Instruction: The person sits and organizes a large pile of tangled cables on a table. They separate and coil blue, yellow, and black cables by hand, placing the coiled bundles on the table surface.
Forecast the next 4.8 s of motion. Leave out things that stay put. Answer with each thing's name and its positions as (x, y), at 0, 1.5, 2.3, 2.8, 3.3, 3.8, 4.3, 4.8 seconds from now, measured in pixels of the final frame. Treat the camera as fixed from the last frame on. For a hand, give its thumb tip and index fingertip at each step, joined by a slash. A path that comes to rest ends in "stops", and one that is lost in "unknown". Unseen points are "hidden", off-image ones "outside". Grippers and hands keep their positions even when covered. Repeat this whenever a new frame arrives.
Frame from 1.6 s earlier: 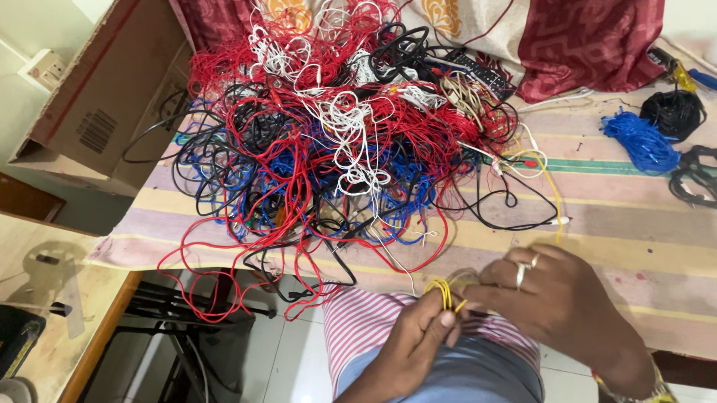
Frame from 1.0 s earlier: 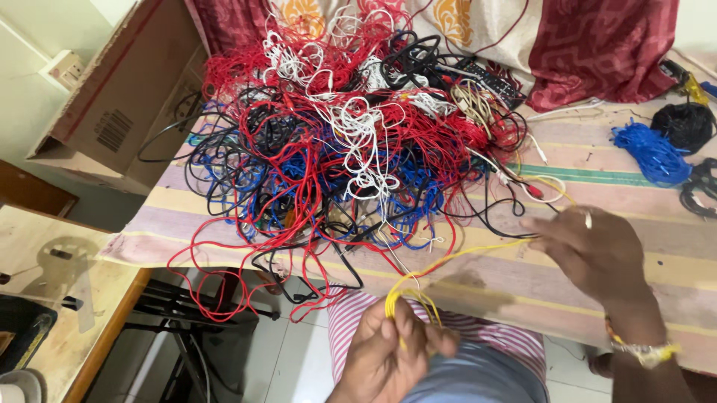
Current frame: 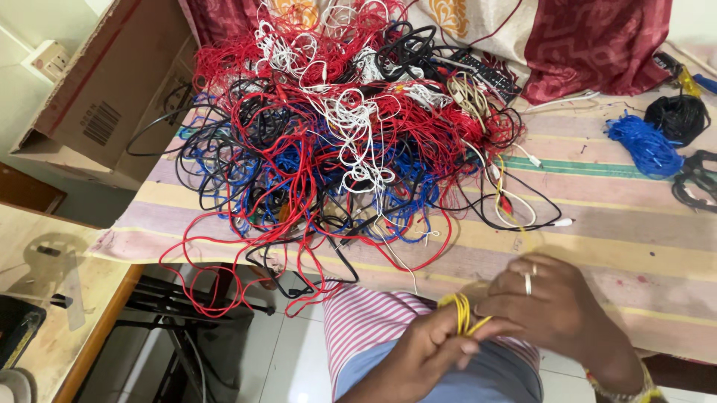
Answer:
yellow cable: (463, 312) (404, 301) (450, 312) (448, 298) (443, 310) (420, 300) (447, 307) (433, 286)
left hand: (473, 345)/(485, 335) (386, 322)/(412, 340) (455, 338)/(471, 330) (444, 304)/(462, 314) (436, 300)/(448, 295) (403, 286)/(418, 283) (430, 291)/(444, 299) (418, 270)/(431, 265)
right hand: (482, 329)/(488, 307) (493, 273)/(483, 260) (473, 324)/(467, 301) (463, 301)/(453, 287) (453, 303)/(446, 289) (530, 295)/(516, 281) (529, 250)/(525, 241) (516, 252)/(527, 225)

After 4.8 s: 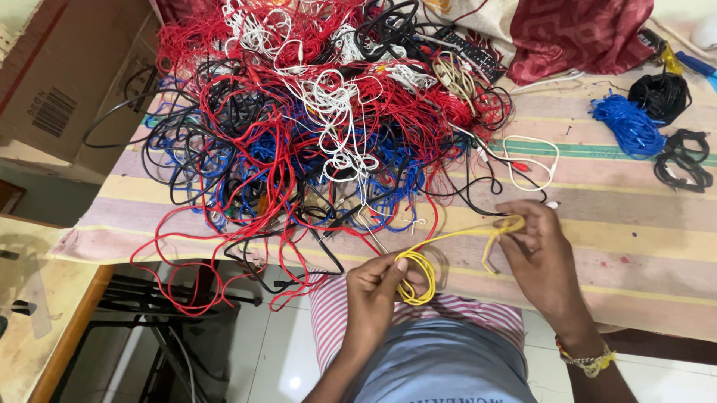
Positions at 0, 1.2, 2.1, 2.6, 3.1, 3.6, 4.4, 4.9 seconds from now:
yellow cable: (419, 275) (448, 296) (435, 279) (436, 276) (436, 278) (390, 248) (418, 269) (411, 264)
left hand: (404, 260)/(417, 255) (435, 281)/(449, 274) (417, 263)/(433, 268) (427, 272)/(438, 268) (420, 262)/(435, 264) (368, 233)/(385, 237) (403, 260)/(417, 255) (389, 261)/(403, 251)
right hand: (502, 238)/(513, 210) (483, 262)/(473, 263) (473, 340)/(475, 333) (454, 304)/(437, 274) (449, 329)/(448, 322) (542, 388)/(543, 386) (438, 294)/(434, 256) (444, 278)/(436, 256)

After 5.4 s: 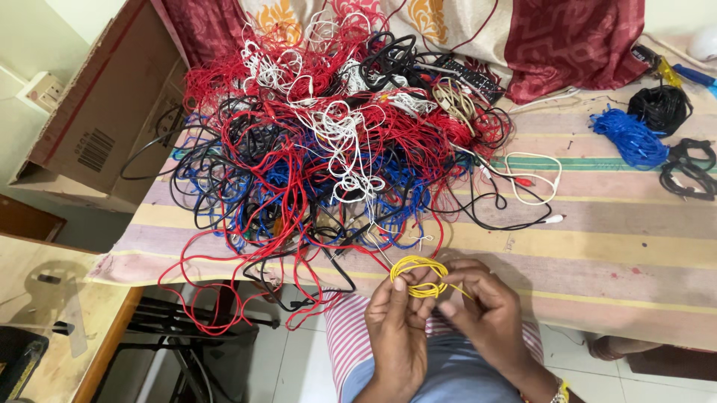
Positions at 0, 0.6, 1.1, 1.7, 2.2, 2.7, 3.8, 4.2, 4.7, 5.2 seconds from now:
yellow cable: (419, 276) (419, 277) (418, 278) (420, 278) (428, 295) (433, 303) (424, 292) (425, 299) (419, 307) (427, 314)
left hand: (397, 280)/(411, 273) (397, 281)/(413, 271) (395, 278)/(408, 273) (400, 281)/(416, 273) (434, 309)/(421, 259) (435, 294)/(444, 280) (417, 287)/(417, 271) (432, 307)/(427, 274) (406, 297)/(411, 281) (413, 302)/(419, 291)
right hand: (451, 301)/(447, 281) (435, 305)/(441, 281) (450, 305)/(440, 290) (449, 291)/(437, 279) (458, 299)/(443, 277) (449, 297)/(449, 288) (437, 292)/(441, 256) (444, 300)/(440, 273) (455, 321)/(444, 284) (498, 279)/(482, 257)

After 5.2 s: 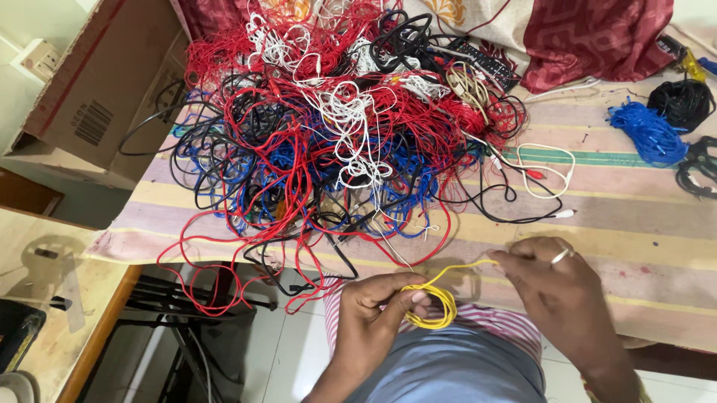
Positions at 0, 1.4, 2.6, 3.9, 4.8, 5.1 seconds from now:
yellow cable: (432, 306) (456, 301) (435, 282) (436, 280) (424, 274) (436, 284)
left hand: (418, 293)/(425, 282) (444, 291)/(453, 278) (421, 270)/(427, 256) (413, 274)/(414, 260) (405, 274)/(403, 260) (427, 296)/(420, 266)
right hand: (507, 273)/(492, 250) (462, 274)/(456, 255) (519, 324)/(520, 332) (489, 270)/(475, 250) (453, 282)/(451, 261) (467, 284)/(460, 270)

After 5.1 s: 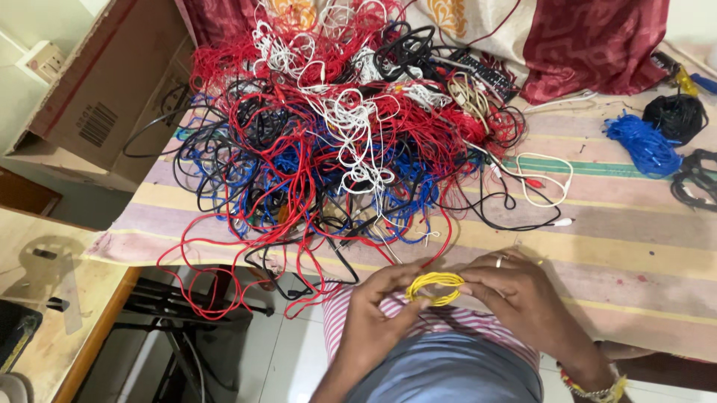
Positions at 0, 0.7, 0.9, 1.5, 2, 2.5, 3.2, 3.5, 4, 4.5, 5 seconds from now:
yellow cable: (436, 288) (441, 305) (445, 304) (448, 264) (439, 261) (435, 261) (440, 260) (446, 285) (444, 268) (430, 268) (423, 268)
left hand: (427, 299)/(420, 270) (432, 295)/(439, 284) (435, 292)/(444, 281) (440, 256)/(449, 242) (430, 247)/(437, 240) (429, 247)/(437, 242) (430, 253)/(433, 245) (440, 284)/(440, 248) (426, 260)/(433, 248) (419, 257)/(426, 253) (418, 256)/(425, 252)
right hand: (466, 288)/(459, 275) (468, 280)/(453, 260) (463, 275)/(449, 263) (460, 228)/(455, 221) (458, 252)/(453, 228) (448, 273)/(451, 253) (509, 235)/(502, 236) (485, 234)/(477, 236) (468, 241)/(462, 240) (448, 273)/(437, 271) (445, 281)/(439, 266)

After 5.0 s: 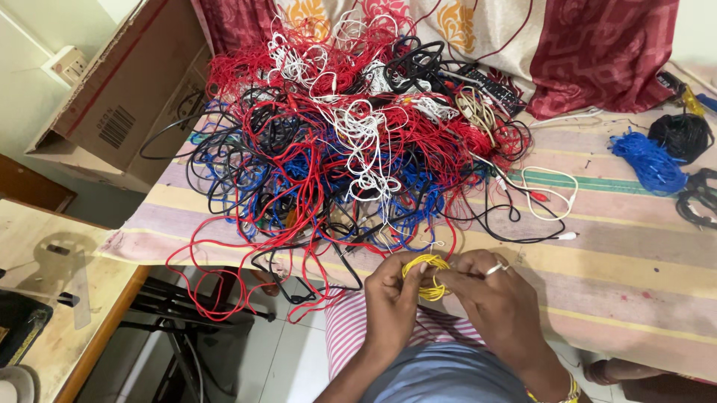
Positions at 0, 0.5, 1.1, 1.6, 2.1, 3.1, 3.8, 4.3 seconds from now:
yellow cable: (427, 276) (428, 276) (427, 284) (439, 298) (629, 185) (632, 196) stops
red cable: (451, 250) (451, 250) (451, 250) (451, 250) (409, 282) (458, 275) (465, 281) (425, 304)
left hand: (422, 264)/(429, 260) (428, 276)/(429, 266) (412, 276)/(419, 267) (432, 288)/(437, 283) (410, 285)/(414, 272) outside (417, 291)/(413, 271) (395, 290)/(392, 276)
right hand: (448, 290)/(443, 274) (445, 291)/(443, 278) (461, 277)/(453, 279) (461, 288)/(455, 270) (664, 186)/(656, 178) (488, 270)/(502, 269) (477, 292)/(474, 284) (477, 293)/(469, 283)

